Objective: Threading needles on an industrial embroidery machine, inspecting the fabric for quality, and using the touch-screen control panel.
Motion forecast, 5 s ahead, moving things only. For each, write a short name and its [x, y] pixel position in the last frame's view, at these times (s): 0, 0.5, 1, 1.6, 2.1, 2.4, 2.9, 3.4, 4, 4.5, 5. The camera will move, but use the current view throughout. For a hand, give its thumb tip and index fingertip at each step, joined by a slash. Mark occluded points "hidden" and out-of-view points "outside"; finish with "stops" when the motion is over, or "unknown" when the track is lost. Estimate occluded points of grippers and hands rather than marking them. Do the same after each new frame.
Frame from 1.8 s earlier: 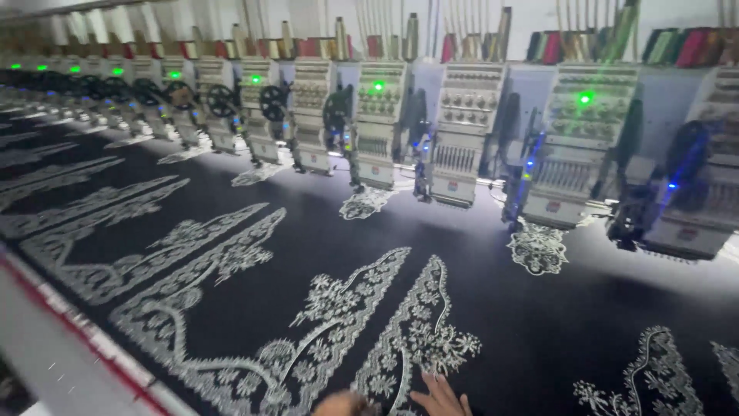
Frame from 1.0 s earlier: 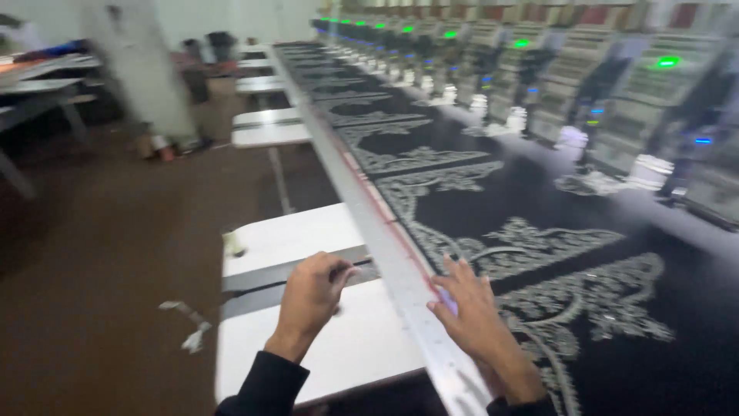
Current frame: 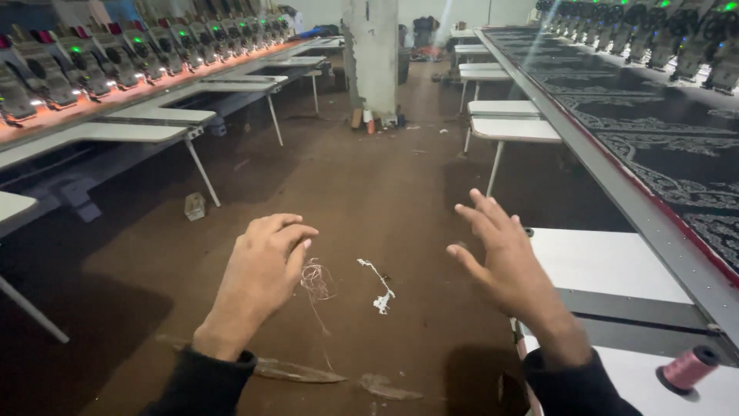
left hand: [305, 244]/[314, 236] [343, 247]/[350, 244] [380, 237]/[380, 242] [434, 218]/[435, 220] [438, 214]/[445, 197] [432, 206]/[433, 173] [474, 229]/[483, 187] [537, 252]/[556, 222] [592, 275]/[610, 270] [686, 281]/[697, 284] outside
right hand: [448, 249]/[455, 210] [452, 247]/[453, 227] [482, 267]/[485, 249] [538, 273]/[547, 254] [528, 258]/[544, 230] [510, 244]/[528, 203] [566, 272]/[591, 237] [647, 333]/[691, 310] outside outside outside

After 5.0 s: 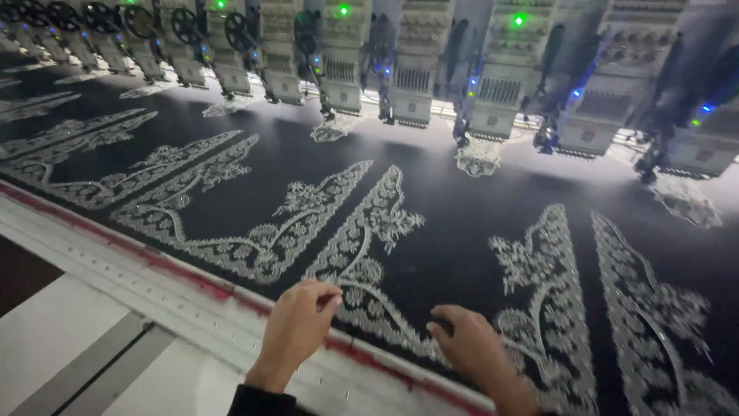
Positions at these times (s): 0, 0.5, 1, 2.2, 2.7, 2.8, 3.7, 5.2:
left hand: [339, 298]/[341, 296] [369, 267]/[360, 248] [352, 259]/[349, 246] [296, 254]/[319, 242] [276, 214]/[286, 202] [270, 212]/[287, 206] [259, 206]/[260, 211] [262, 177]/[258, 178]
right hand: [431, 326]/[433, 314] [396, 277]/[411, 263] [385, 297]/[399, 271] [357, 278]/[352, 278] [303, 235]/[316, 218] [298, 232]/[316, 218] [287, 220]/[309, 219] [289, 198]/[296, 183]

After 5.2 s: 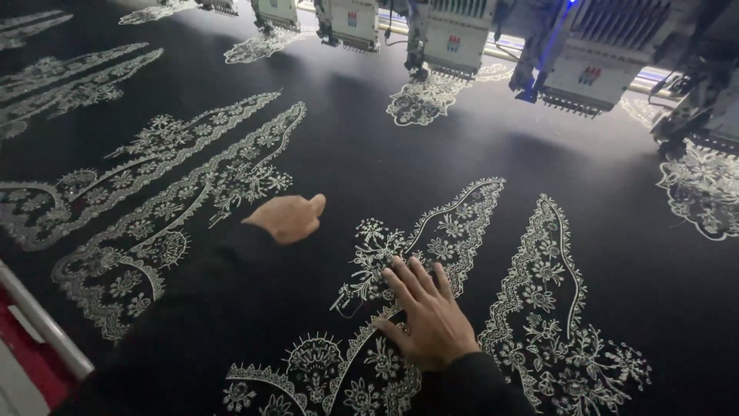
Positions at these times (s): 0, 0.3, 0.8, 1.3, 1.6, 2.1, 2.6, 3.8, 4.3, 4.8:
left hand: [312, 219]/[305, 216] [313, 210]/[318, 217] [312, 221]/[303, 224] [328, 208]/[324, 214] [337, 218]/[324, 215] [317, 218]/[317, 222] [329, 219]/[328, 206] [317, 299]/[322, 320] [373, 403]/[373, 326] [301, 344]/[330, 314]
right hand: [373, 319]/[386, 268] [370, 321]/[382, 271] [370, 316]/[383, 269] [372, 315]/[385, 269] [376, 314]/[386, 270] [374, 316]/[382, 272] [375, 313]/[386, 269] [415, 290]/[416, 290] [405, 301]/[411, 275] [385, 306]/[409, 261]

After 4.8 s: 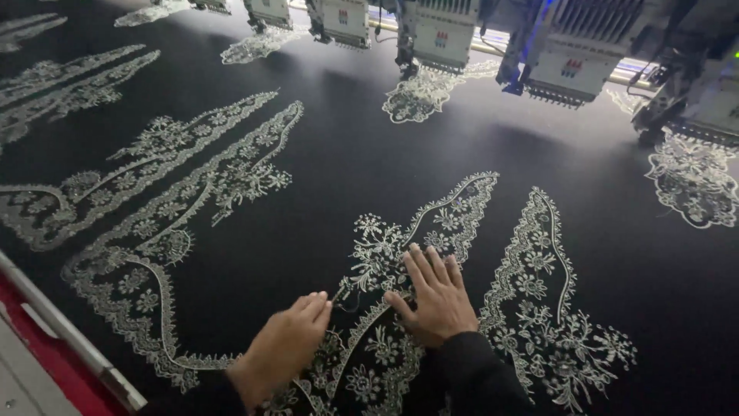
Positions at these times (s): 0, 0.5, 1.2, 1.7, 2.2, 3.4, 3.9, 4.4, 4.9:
left hand: [307, 332]/[334, 304] [323, 261]/[318, 265] [380, 172]/[378, 166] [382, 179]/[380, 187] [368, 220]/[368, 222] [380, 370]/[365, 326] [357, 359]/[360, 371] [383, 361]/[384, 348] [462, 394]/[465, 380]
right hand: [386, 294]/[407, 252] [383, 296]/[408, 255] [392, 219]/[415, 198] [394, 220]/[419, 190] [389, 234]/[388, 216] [402, 408]/[414, 347] [399, 408]/[409, 346] [370, 393]/[362, 343] [485, 387]/[481, 380]

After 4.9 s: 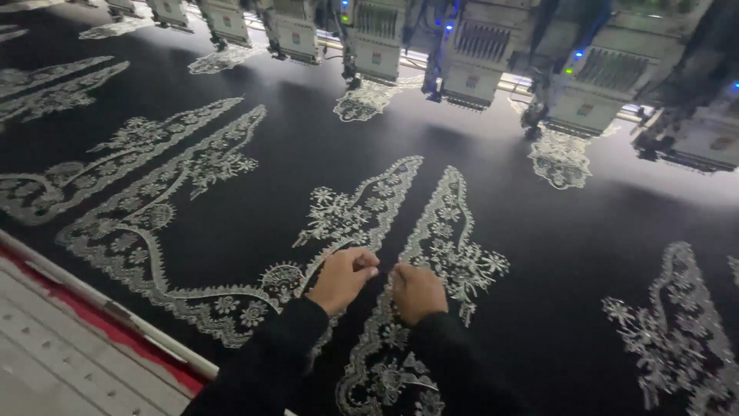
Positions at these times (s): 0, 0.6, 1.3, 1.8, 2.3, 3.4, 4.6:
left hand: [376, 273]/[378, 266] [452, 305]/[428, 272] [448, 293]/[428, 256] [445, 287]/[425, 253] [443, 287]/[425, 252] [447, 282]/[430, 252] [442, 278]/[431, 254]
right hand: [393, 274]/[394, 276] [471, 302]/[468, 296] [452, 230]/[451, 233] [445, 216]/[454, 215] [458, 230]/[458, 232] [448, 215]/[465, 211] [458, 217]/[462, 220]

